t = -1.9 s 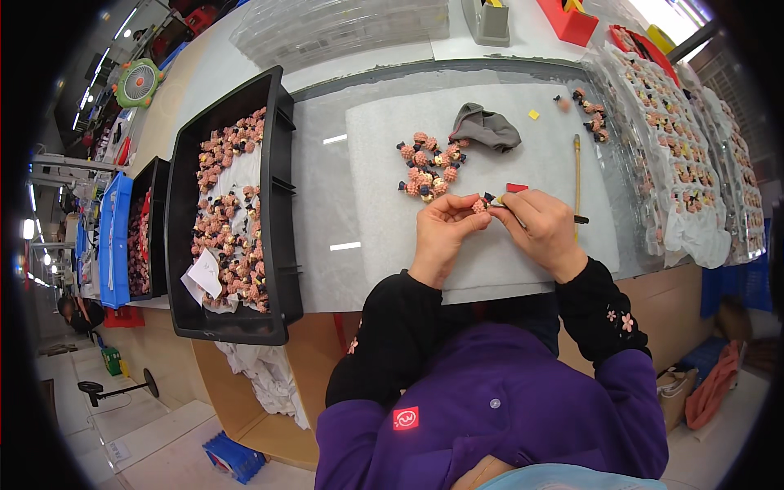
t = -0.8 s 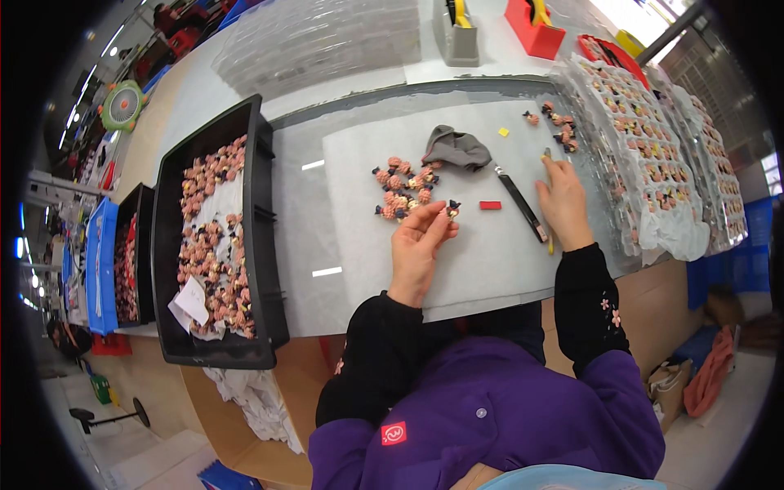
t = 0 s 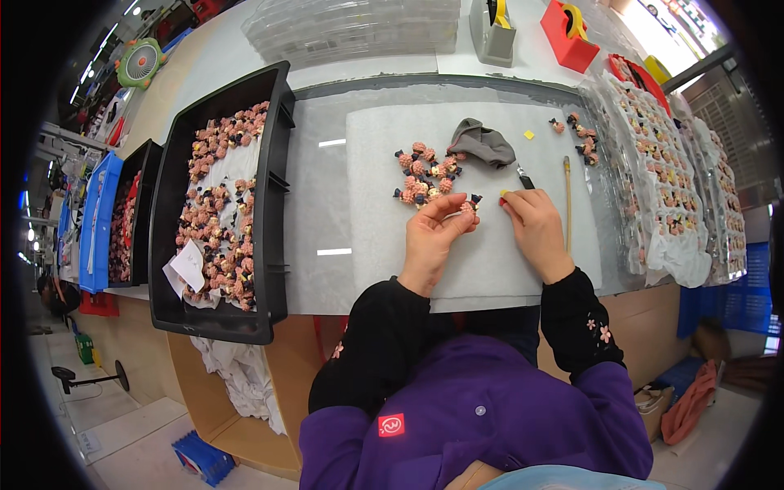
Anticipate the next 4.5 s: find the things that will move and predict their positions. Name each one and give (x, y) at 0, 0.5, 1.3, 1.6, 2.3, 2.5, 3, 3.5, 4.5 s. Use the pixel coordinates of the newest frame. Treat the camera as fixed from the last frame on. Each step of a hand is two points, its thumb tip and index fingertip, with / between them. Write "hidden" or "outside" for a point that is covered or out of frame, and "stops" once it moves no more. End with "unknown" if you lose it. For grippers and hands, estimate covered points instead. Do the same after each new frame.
small red sanding block: (502, 202) (488, 209) (480, 207) (479, 231) (491, 213) (473, 208) (485, 213) (483, 207) (477, 211)
right hand: (509, 207)/(509, 197) (495, 213)/(495, 202) (489, 213)/(491, 204) (489, 231)/(491, 223) (495, 218)/(500, 212) (483, 213)/(488, 207) (493, 218)/(499, 211) (490, 213)/(497, 205) (486, 217)/(492, 210)

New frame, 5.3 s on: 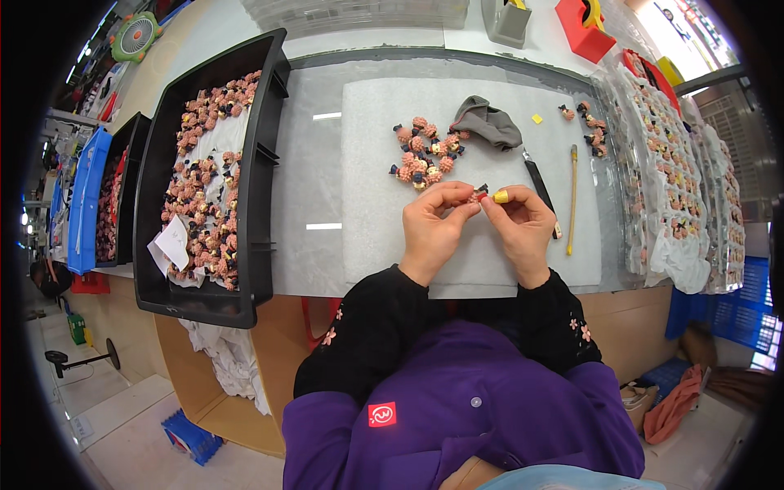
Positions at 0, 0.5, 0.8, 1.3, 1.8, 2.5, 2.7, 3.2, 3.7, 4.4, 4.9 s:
small red sanding block: (481, 196) (484, 192) (489, 191) (482, 195) (483, 192) (498, 183) (504, 181) (501, 168) (493, 179) (474, 198) (480, 193)
left hand: (474, 207)/(473, 193) (468, 193)/(467, 182) (471, 194)/(471, 184) (472, 201)/(470, 187) (478, 207)/(476, 194) (462, 192)/(463, 178) (463, 191)/(467, 177) (456, 187)/(465, 177) (464, 190)/(468, 174) (483, 212)/(473, 184) (479, 209)/(469, 180)
right hand: (487, 203)/(496, 197) (491, 200)/(500, 193) (495, 200)/(505, 193) (491, 201)/(499, 196) (486, 204)/(496, 197) (501, 193)/(512, 188) (507, 192)/(517, 182) (508, 175)/(515, 156) (502, 183)/(504, 169) (489, 193)/(489, 185) (491, 192)/(494, 186)

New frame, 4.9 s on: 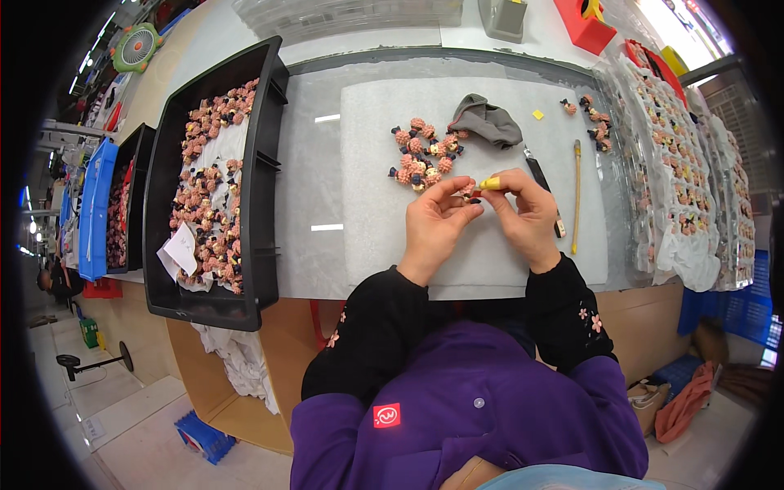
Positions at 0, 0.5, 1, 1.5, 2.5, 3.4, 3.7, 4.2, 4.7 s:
small red sanding block: (478, 194) (487, 181) (480, 190) (478, 194) (477, 195) (472, 199) (474, 196) (490, 176) (492, 174)
left hand: (478, 209)/(468, 180) (475, 205)/(464, 175) (475, 206)/(468, 178) (477, 209)/(469, 179) (481, 211)/(473, 184) (483, 211)/(477, 186) (481, 209)/(471, 185) (481, 209)/(467, 186) (468, 194)/(468, 173)
right hand: (489, 192)/(492, 186) (497, 182)/(502, 176) (491, 190)/(494, 181) (487, 193)/(491, 185) (488, 194)/(492, 187) (482, 201)/(487, 196) (486, 197)/(489, 191) (500, 181)/(504, 170) (500, 182)/(504, 160)

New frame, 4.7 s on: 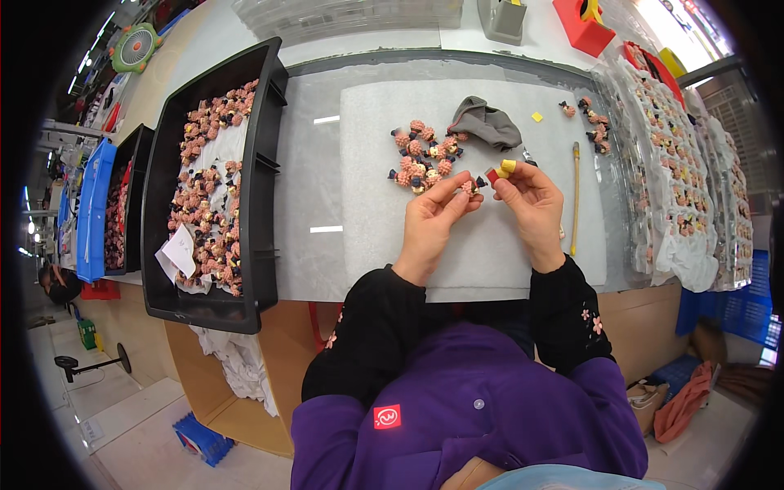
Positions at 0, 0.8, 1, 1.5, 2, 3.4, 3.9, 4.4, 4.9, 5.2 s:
black craft knife: (529, 160) (529, 160) (529, 160) (529, 160) (529, 160) (529, 160) (529, 160) (529, 160) (529, 160) (538, 183)
small red sanding block: (492, 176) (479, 185) (480, 186) (479, 188) (478, 190) (482, 186) (483, 185) (478, 188) (499, 178) (501, 176)
left hand: (469, 196)/(468, 176) (476, 202)/(471, 183) (475, 201)/(467, 185) (474, 205)/(470, 192) (475, 207)/(470, 194) (464, 194)/(460, 182) (470, 199)/(465, 186) (475, 205)/(471, 192) (461, 192)/(456, 179) (465, 193)/(461, 178)
right hand: (500, 184)/(504, 163) (489, 193)/(495, 175) (490, 191)/(496, 174) (488, 192)/(496, 183) (487, 193)/(496, 185) (491, 192)/(502, 187) (493, 190)/(503, 186) (488, 193)/(497, 187) (515, 176)/(526, 165) (541, 184)/(548, 166)

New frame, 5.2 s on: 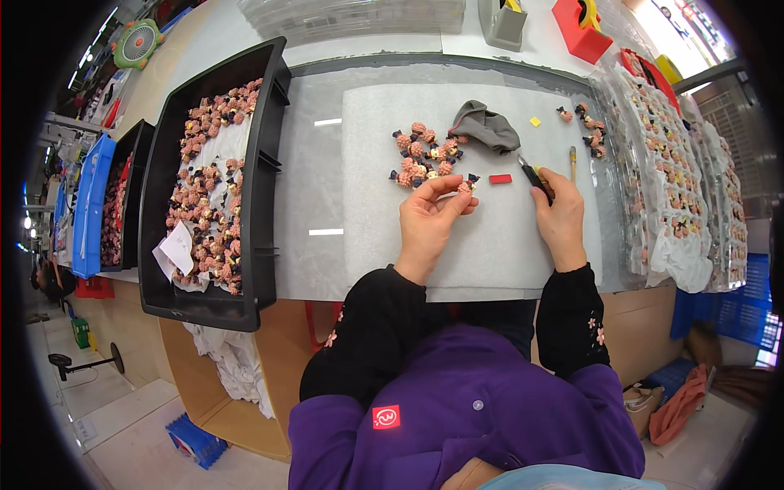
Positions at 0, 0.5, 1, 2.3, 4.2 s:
black craft knife: (538, 184) (513, 182) (531, 204) (535, 206) (541, 209)
right hand: (539, 187)/(545, 170) (507, 184)/(511, 171) (488, 202)/(496, 191) (488, 205)/(498, 194) (487, 205)/(497, 198)

